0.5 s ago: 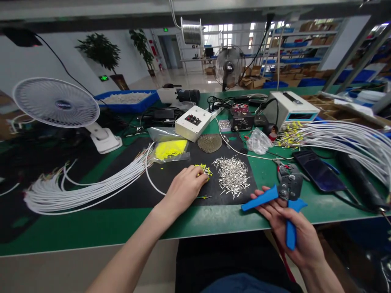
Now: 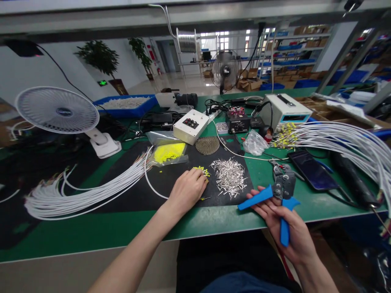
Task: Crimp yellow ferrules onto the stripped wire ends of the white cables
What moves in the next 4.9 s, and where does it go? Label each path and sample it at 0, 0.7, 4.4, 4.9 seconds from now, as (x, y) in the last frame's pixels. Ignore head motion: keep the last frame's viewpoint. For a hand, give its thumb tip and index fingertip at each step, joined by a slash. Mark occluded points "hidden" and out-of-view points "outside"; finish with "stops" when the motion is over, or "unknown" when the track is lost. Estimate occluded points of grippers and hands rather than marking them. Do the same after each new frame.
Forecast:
blue-handled crimping tool: (278, 196) (280, 196) (255, 284) (258, 271)
left hand: (207, 181)/(205, 183) (205, 180)/(207, 180) (229, 237)/(239, 238) (229, 288)/(238, 242)
right hand: (272, 204)/(267, 184) (272, 205)/(267, 185) outside/(247, 275) outside/(259, 242)

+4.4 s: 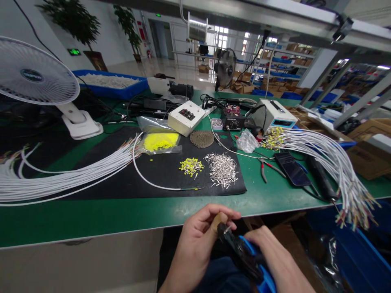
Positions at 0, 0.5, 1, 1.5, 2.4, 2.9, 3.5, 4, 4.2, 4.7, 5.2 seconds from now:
blue-handled crimping tool: (247, 256) (248, 248) (239, 249) (260, 232) (259, 210) (273, 220) (251, 226) (250, 229) (249, 230) (246, 232) (234, 224)
white multi-core cable: (152, 184) (152, 184) (152, 184) (157, 181) (167, 230) (170, 228) (159, 216) (154, 216) (155, 216) (156, 217) (157, 213)
yellow ferrule: hidden hidden (223, 216) (251, 199) (256, 174) (274, 180) (241, 191) (239, 195) (237, 196) (232, 200) hidden
left hand: (229, 217)/(237, 218) (232, 255)/(235, 222) (240, 242)/(229, 219) (191, 194)/(192, 192) (228, 234)/(229, 232) (235, 235)/(238, 232) (218, 203)/(217, 198) (223, 205)/(221, 201) (222, 204)/(220, 201) (220, 206)/(220, 201) (216, 205)/(218, 204)
right hand: (249, 279)/(240, 250) (270, 268)/(251, 224) (235, 267)/(237, 236) (246, 243)/(246, 256) (235, 228)/(235, 229) (243, 233)/(241, 231) (240, 235)/(236, 251) (235, 239)/(232, 248) (235, 239)/(232, 244) (235, 239)/(237, 248) (241, 241)/(235, 206)

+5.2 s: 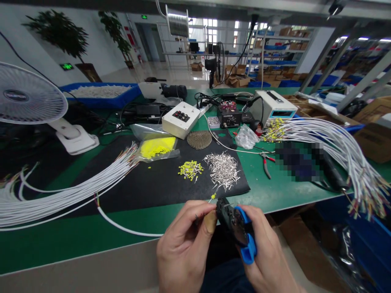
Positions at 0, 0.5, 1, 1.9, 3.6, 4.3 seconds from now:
blue-handled crimping tool: (238, 230) (236, 228) (238, 227) (236, 207) hidden (283, 222)
white multi-core cable: (145, 234) (148, 232) (145, 234) (133, 243) (150, 233) (150, 233)
left hand: (215, 213)/(216, 213) (212, 215)/(214, 215) (213, 216)/(217, 212) (216, 203)/(219, 197) (196, 181)/(195, 183) (232, 234)/(235, 226)
right hand: (248, 246)/(237, 210) (247, 241)/(234, 208) (239, 231)/(234, 211) (236, 213)/(232, 207) unknown

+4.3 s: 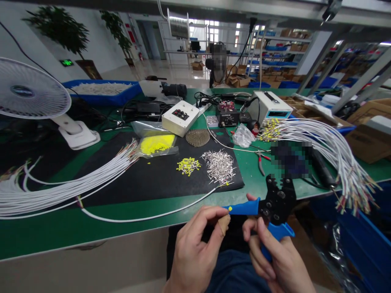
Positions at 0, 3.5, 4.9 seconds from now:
blue-handled crimping tool: (271, 212) (254, 255) (284, 215)
white multi-core cable: (153, 216) (153, 216) (166, 240)
yellow ferrule: (232, 184) (232, 184) (239, 189)
yellow ferrule: (230, 208) (236, 225) (280, 174)
left hand: (224, 221)/(227, 213) (216, 212)/(219, 205) (228, 215)/(225, 204)
right hand: (258, 217)/(257, 196) (262, 280)/(246, 238) (268, 220)/(261, 225)

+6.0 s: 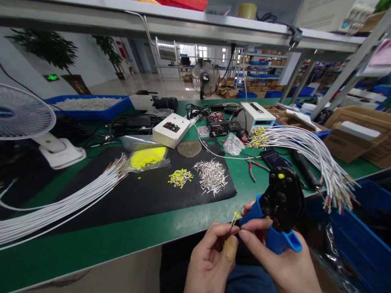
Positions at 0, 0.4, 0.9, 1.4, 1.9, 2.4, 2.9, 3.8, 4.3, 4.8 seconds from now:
blue-handled crimping tool: (278, 216) (265, 211) (245, 231) (241, 237) (239, 239) (233, 241) (232, 240) (232, 244) (236, 244) (244, 249)
white multi-core cable: (231, 230) (217, 223) (200, 212) (197, 211) (196, 212) (193, 214) (192, 221) (195, 224) (200, 229) (214, 241)
yellow ferrule: (239, 216) (226, 207) (209, 194) (207, 197) (205, 198) (200, 202) (201, 207) (203, 209) (207, 212) (221, 219)
yellow ferrule: (281, 176) (268, 170) (231, 195) (225, 202) (221, 205) hidden hidden hidden hidden (234, 234)
left hand: (234, 238)/(238, 236) (227, 225)/(228, 225) (214, 216)/(214, 212) (213, 218)/(214, 215) (211, 218)/(213, 215) (208, 224)/(208, 220) (207, 229)/(208, 230) (209, 233)/(212, 231) (215, 235)/(218, 230) (227, 243)/(235, 240)
right hand: (243, 230)/(243, 229) (245, 230)/(238, 226) (231, 245)/(227, 247) (226, 253)/(222, 254) (226, 254)/(226, 254) (235, 253)/(230, 221) (244, 253)/(233, 219) (241, 251)/(234, 222) (238, 252)/(231, 227) (230, 252)/(227, 243)

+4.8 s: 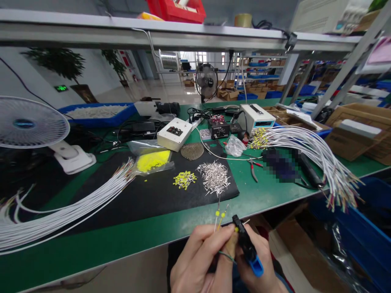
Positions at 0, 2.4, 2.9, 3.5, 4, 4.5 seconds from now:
blue-handled crimping tool: (247, 245) hidden (275, 228) (269, 225) (260, 220) (263, 222)
white multi-core cable: (217, 232) (151, 204) stops
yellow ferrule: (223, 215) (237, 199) stops
yellow ferrule: (236, 230) (236, 202) stops
yellow ferrule: hidden hidden hidden (204, 211) (232, 239) (234, 242)
left hand: (229, 236)/(236, 233) (215, 196)/(220, 192) (186, 188)/(187, 187) (199, 212)/(202, 208) (227, 244)/(226, 244) (226, 253)/(231, 249)

